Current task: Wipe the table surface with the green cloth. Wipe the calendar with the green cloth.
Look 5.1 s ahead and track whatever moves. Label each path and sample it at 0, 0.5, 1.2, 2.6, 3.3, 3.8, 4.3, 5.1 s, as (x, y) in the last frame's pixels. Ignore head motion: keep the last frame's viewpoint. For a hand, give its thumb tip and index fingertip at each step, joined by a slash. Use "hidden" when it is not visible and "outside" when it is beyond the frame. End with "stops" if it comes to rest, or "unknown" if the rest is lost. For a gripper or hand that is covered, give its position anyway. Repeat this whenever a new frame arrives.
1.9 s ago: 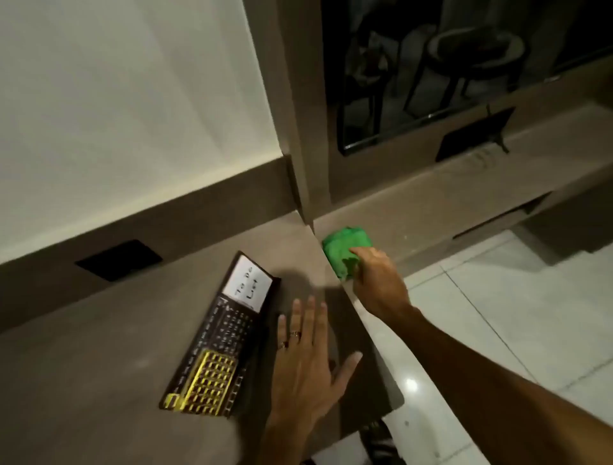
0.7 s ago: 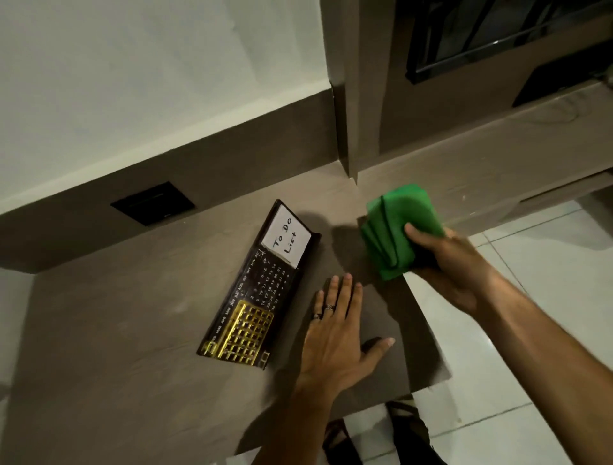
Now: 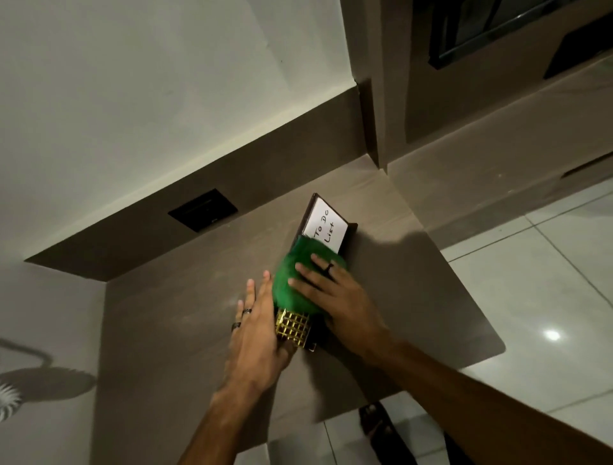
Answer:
green cloth: (305, 276) (319, 276) (337, 274) (340, 274) (346, 234) (346, 238) (344, 263) (315, 360)
left hand: (287, 342)/(265, 269) (292, 342)/(268, 269) (297, 341)/(267, 269) (291, 339)/(274, 266) (291, 341)/(271, 269) (293, 339)/(272, 268) (290, 339)/(271, 267) (299, 337)/(273, 269)
right hand: (324, 302)/(295, 274) (340, 300)/(311, 266) (353, 298)/(327, 270) (359, 306)/(336, 283) (370, 274)/(348, 231) (362, 272)/(345, 237) (361, 287)/(340, 261) (335, 375)/(298, 354)

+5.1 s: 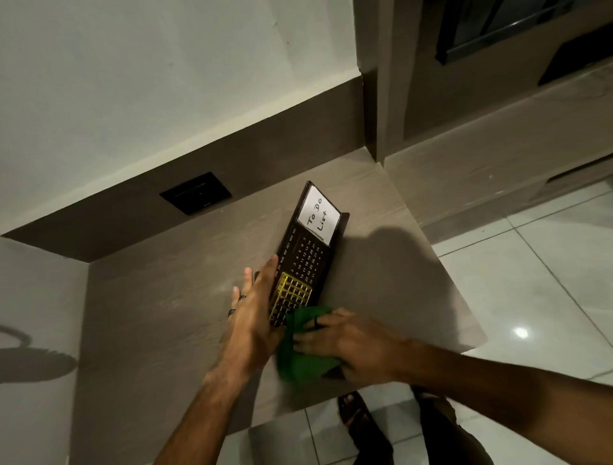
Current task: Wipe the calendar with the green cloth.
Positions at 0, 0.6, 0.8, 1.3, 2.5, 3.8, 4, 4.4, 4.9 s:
green cloth: (306, 345) (301, 220) (307, 200) (304, 265) (338, 262) (377, 164) (361, 217) (350, 259) (355, 225)
left hand: (291, 323)/(269, 254) (282, 325)/(274, 254) (282, 322)/(273, 252) (292, 325)/(255, 254) (291, 321)/(271, 255) stops
right hand: (326, 360)/(290, 338) (326, 248)/(295, 214) (334, 220)/(308, 189) (327, 297)/(296, 262) (340, 298)/(317, 278) (386, 181)/(383, 155) (387, 222)/(360, 205) (376, 246)/(345, 256) (364, 230)/(360, 201)

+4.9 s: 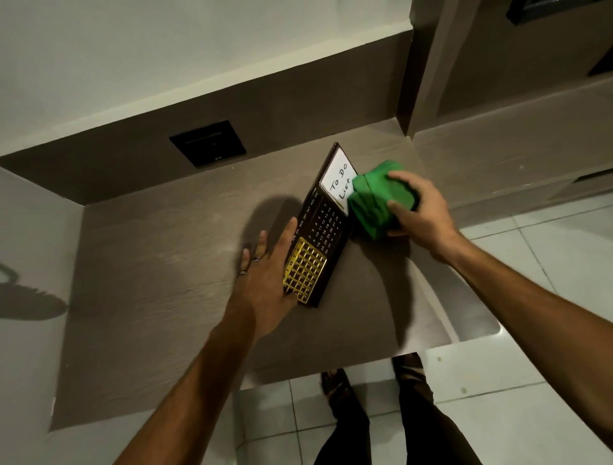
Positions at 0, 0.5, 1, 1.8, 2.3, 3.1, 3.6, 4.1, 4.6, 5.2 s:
green cloth: (380, 198) (363, 225) (362, 223) (352, 241) (342, 248) (334, 211) (330, 247) (334, 183) (337, 264) (314, 330)
right hand: (389, 205)/(390, 173) (378, 241)/(367, 227) (384, 239)/(361, 227) (373, 250)/(346, 240) (349, 261)/(336, 248) (356, 237)/(335, 200) (350, 267)/(325, 234) (358, 204)/(325, 177) (350, 285)/(329, 257) (330, 346)/(305, 317)

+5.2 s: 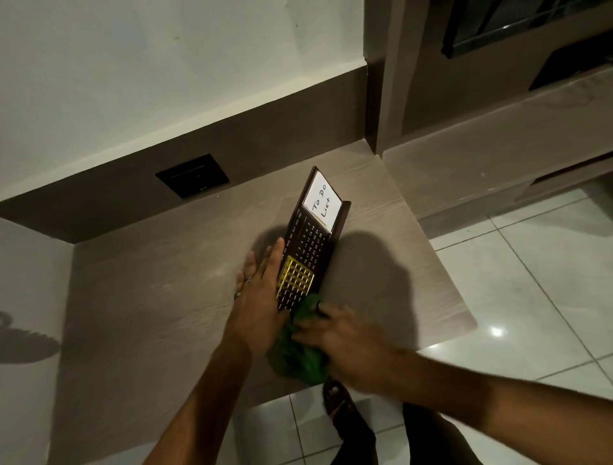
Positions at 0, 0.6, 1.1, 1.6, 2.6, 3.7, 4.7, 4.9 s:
green cloth: (303, 343) (324, 287) (316, 316) (343, 230) (349, 196) (301, 229) (377, 243) (422, 187)
left hand: (295, 304)/(275, 237) (293, 304)/(273, 236) (299, 302)/(272, 236) (283, 304)/(261, 249) (289, 303)/(262, 246) (286, 305)/(258, 249) (319, 275)/(279, 222) (402, 242)/(367, 201)
right hand: (320, 357)/(293, 332) (324, 304)/(317, 287) (325, 317)/(298, 291) (368, 249)/(340, 219) (358, 201)/(347, 191) (318, 242)/(295, 225) (398, 251)/(381, 224) (435, 201)/(427, 177)

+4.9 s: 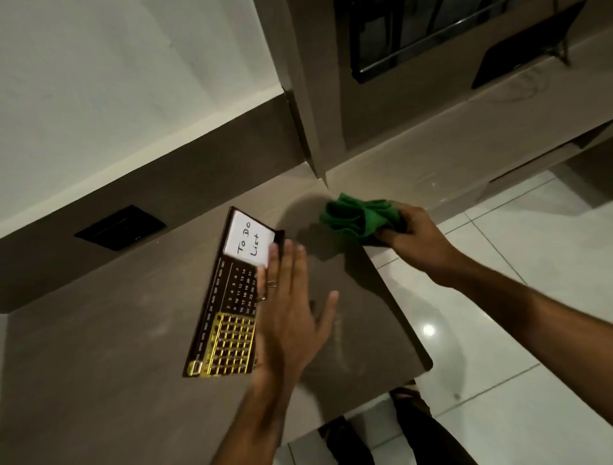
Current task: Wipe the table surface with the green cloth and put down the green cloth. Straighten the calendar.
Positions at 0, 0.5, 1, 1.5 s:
green cloth: (360, 217) (360, 203) (370, 197) (370, 197)
brown and gold desk calendar with to-do note: (238, 295) (238, 295) (238, 295) (218, 291)
left hand: (337, 288)/(296, 246) (360, 284)/(323, 249) (344, 275)/(311, 247) (230, 347)/(195, 293)
right hand: (372, 234)/(360, 209) (377, 227)/(359, 197) (322, 230)/(307, 196) (273, 276)/(271, 238)

